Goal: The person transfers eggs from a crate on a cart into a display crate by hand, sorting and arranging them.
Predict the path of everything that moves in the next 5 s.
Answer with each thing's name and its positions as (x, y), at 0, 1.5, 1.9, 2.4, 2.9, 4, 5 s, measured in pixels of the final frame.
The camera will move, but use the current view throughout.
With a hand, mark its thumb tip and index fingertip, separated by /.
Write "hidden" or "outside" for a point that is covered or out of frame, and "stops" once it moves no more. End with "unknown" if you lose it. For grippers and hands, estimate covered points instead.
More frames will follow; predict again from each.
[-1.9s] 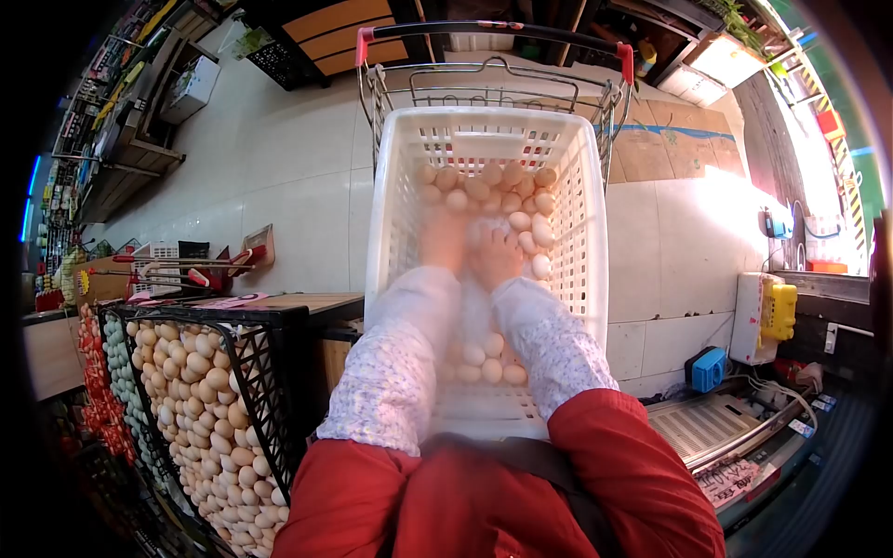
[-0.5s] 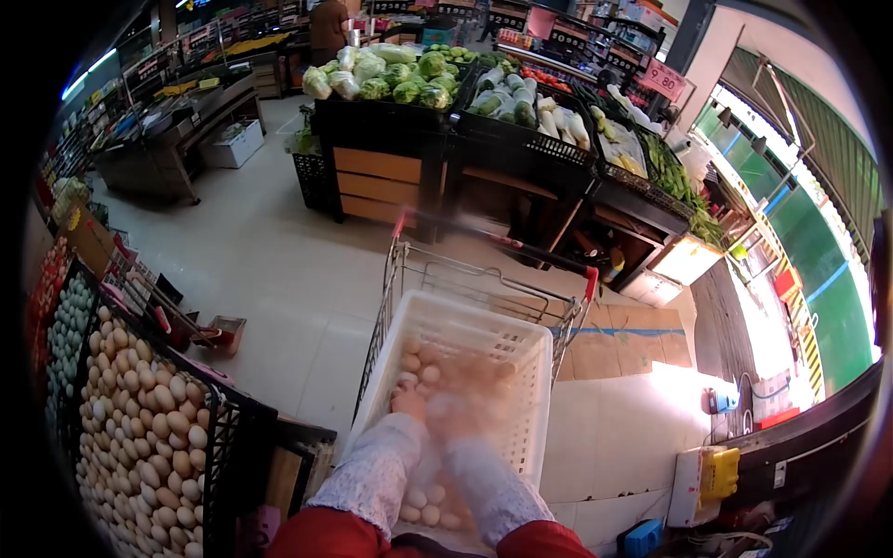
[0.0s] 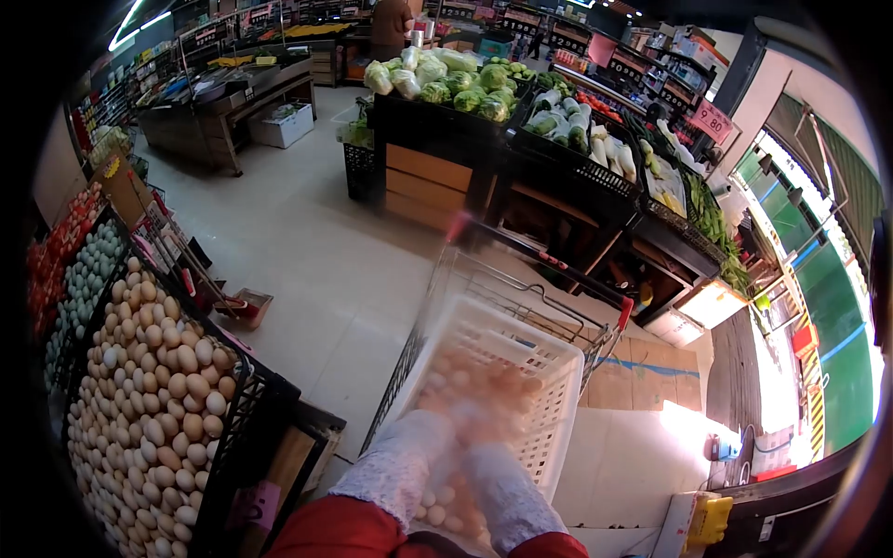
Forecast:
handful of pale eggs: hidden (440, 385) (454, 442) hidden hidden hidden hidden
handful of brown eggs: hidden (475, 429) (501, 420) (520, 408) (114, 433) hidden hidden
left hand: (435, 410)/(431, 405) (453, 413)/(449, 404) (464, 463)/(456, 445) unknown
right hand: (456, 425)/(476, 413) (457, 437)/(469, 421) (458, 428)/(470, 424) (521, 376)/(512, 364) (89, 409)/(107, 407) unknown

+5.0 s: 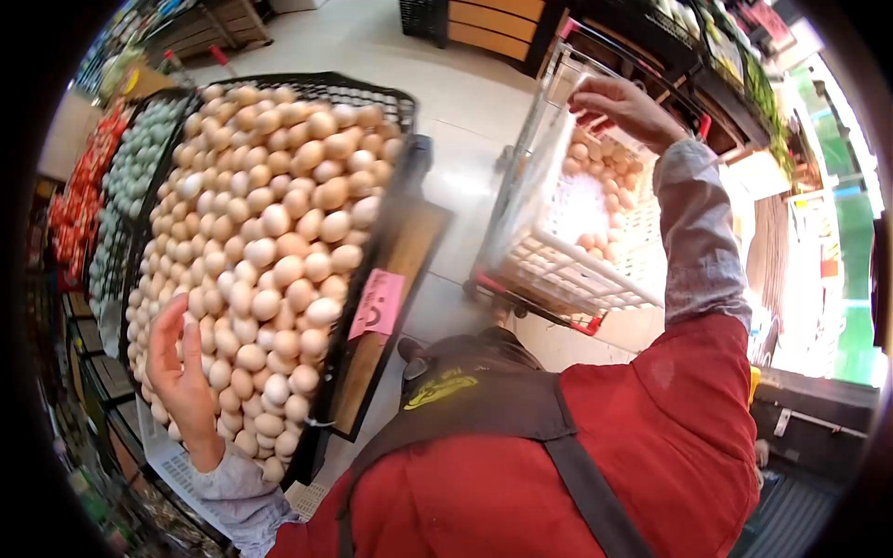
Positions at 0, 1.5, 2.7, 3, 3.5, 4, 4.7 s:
handful of light brown eggs: hidden hidden (560, 240) (568, 241) (583, 243) (567, 243) (579, 245)
left hand: (188, 328)/(179, 303) (555, 240)/(553, 225) (571, 230)/(566, 227) (596, 252)/(587, 252) (605, 253)/(592, 256) (589, 248)/(571, 243) (606, 239)/(590, 249)
right hand: (575, 95)/(569, 102) (586, 246)/(576, 241) (576, 234)/(570, 225) (571, 229)/(570, 222) (575, 216)/(581, 216) (572, 220)/(578, 216) (564, 225)/(568, 219)

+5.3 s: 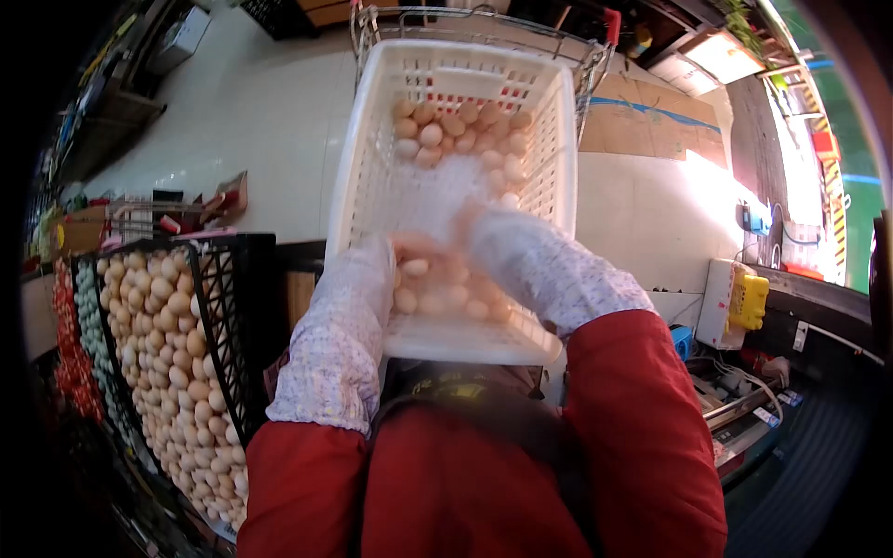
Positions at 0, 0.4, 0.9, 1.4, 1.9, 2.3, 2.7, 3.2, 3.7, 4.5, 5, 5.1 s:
handful of light brown eggs: (416, 264) (385, 261) (174, 458) (159, 488) (157, 468) (159, 464) (158, 463) (158, 470) hidden hidden hidden hidden
handful of tan eggs: (472, 227) (473, 202) (331, 195) (135, 453) (137, 436) (142, 425) (142, 427) (141, 432) hidden hidden hidden hidden
handful of cream eggs: hidden hidden hidden hidden hidden hidden hidden hidden hidden (384, 339) (443, 287) (444, 287)
left hand: (451, 256)/(446, 262) (429, 241)/(447, 242) (173, 463)/(169, 446) (160, 487)/(161, 486) (155, 463)/(157, 465) (157, 459)/(158, 458) (156, 459)/(157, 458) (159, 469)/(152, 463) (126, 465)/(120, 459) (369, 267)/(373, 242) (454, 303)/(460, 287) (464, 311)/(467, 289)
right hand: (460, 232)/(464, 222) (452, 216)/(450, 202) (325, 219)/(313, 171) (146, 464)/(129, 445) (144, 443)/(137, 439) (145, 433)/(143, 428) (152, 434)/(149, 428) (146, 441)/(140, 429) (113, 444)/(110, 425) (482, 269)/(471, 247) (489, 291)/(478, 265) (492, 293)/(481, 267)

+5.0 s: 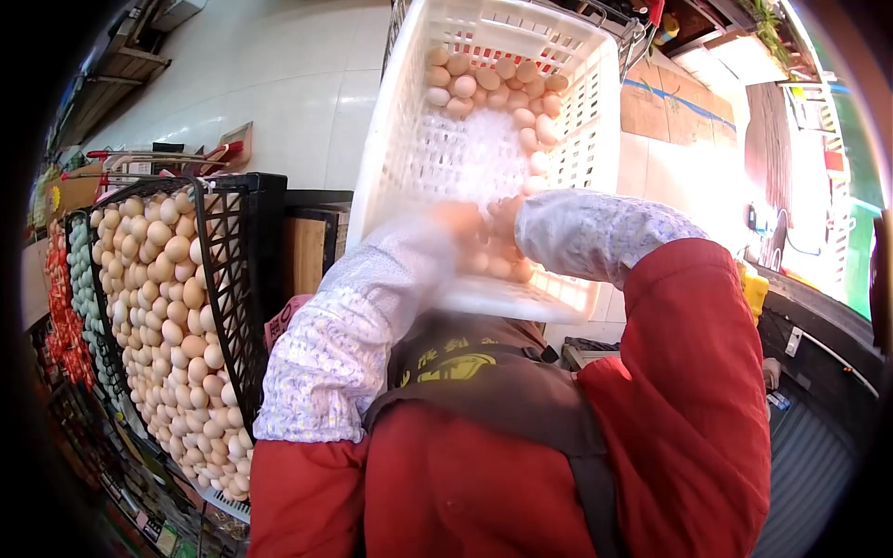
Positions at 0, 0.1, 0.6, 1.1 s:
handful of cream eggs: (467, 241) (471, 240) (472, 247) (464, 192)
left hand: (481, 258)/(487, 242) (494, 266)/(497, 243) (497, 264)/(495, 223) (466, 209)/(459, 188)

